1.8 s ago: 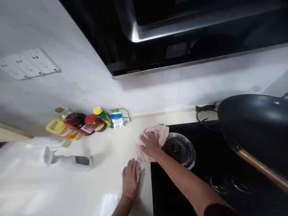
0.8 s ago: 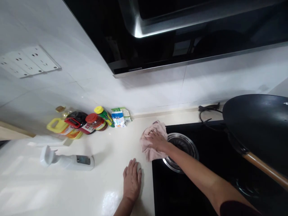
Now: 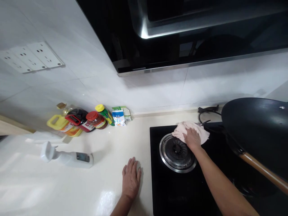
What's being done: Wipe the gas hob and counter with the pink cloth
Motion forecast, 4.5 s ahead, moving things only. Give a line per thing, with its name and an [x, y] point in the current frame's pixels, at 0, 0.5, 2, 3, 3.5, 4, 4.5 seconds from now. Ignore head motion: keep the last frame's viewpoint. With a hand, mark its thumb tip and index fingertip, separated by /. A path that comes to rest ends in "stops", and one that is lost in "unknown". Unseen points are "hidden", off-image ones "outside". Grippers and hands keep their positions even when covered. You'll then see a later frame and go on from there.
pink cloth: [190, 133] [204, 147] [155, 166] [157, 163] [150, 142] [143, 173] [144, 144]
left hand: [138, 169]/[137, 162] [138, 169]/[137, 161] [138, 171]/[137, 160] [163, 176]/[159, 159] [156, 145]/[153, 139] [150, 186]/[146, 176] [150, 148]/[146, 142]
right hand: [184, 133]/[186, 130] [196, 146]/[199, 143] [189, 165]/[188, 160] [197, 152]/[201, 148] stops

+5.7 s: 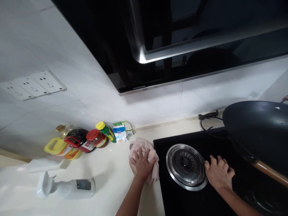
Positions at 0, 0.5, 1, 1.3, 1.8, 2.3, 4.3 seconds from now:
pink cloth: [144, 158] [148, 191] [126, 194] [137, 160] [146, 139] [156, 138] [148, 147]
left hand: [151, 161]/[146, 155] [157, 207]/[154, 192] [132, 197]/[127, 185] [142, 162]/[138, 155] [151, 137]/[148, 133] [163, 137]/[161, 133] [154, 152]/[150, 146]

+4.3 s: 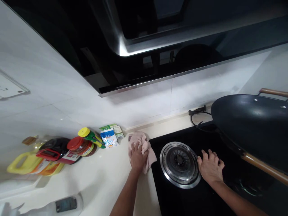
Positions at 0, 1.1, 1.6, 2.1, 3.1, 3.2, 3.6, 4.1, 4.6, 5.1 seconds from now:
pink cloth: [141, 150] [135, 150] [131, 197] [142, 175] [166, 192] [167, 202] outside [161, 202] outside [150, 208]
left hand: [147, 154]/[143, 149] [138, 157]/[134, 152] [135, 212]/[134, 198] [149, 178]/[145, 165] [178, 198]/[172, 181] outside/[176, 200] outside/[130, 213] [168, 212]/[165, 192] outside outside/[153, 206]

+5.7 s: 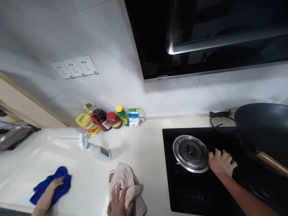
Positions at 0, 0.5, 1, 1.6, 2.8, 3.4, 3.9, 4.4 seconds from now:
pink cloth: [126, 188] [151, 189] [159, 195] [162, 201] [173, 183] [205, 174] [207, 172] [208, 170]
left hand: [127, 199]/[126, 188] [157, 202]/[154, 189] [146, 194]/[141, 184] [130, 194]/[124, 190] [131, 192]/[124, 190] [131, 191]/[124, 188] stops
right hand: [212, 153]/[215, 150] [212, 153]/[214, 150] [212, 153]/[213, 149] [174, 200]/[167, 189] [179, 211]/[168, 194] [204, 186]/[199, 175] unknown

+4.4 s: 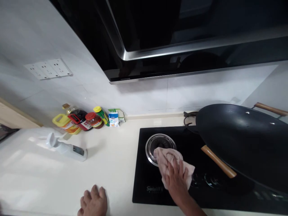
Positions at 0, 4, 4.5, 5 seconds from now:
pink cloth: [173, 167] [177, 159] [152, 170] [143, 149]
right hand: [168, 172]/[167, 162] [172, 169]/[168, 162] [143, 177]/[142, 170] [135, 155]/[134, 150]

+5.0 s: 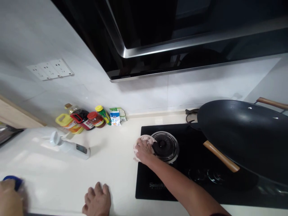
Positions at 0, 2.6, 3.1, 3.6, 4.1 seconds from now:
pink cloth: [144, 147] [173, 168] [189, 150] [195, 151] [197, 153]
right hand: [137, 153]/[136, 148] [169, 174]/[167, 164] [188, 157]/[185, 148] [200, 161]/[194, 154] [203, 165]/[196, 155]

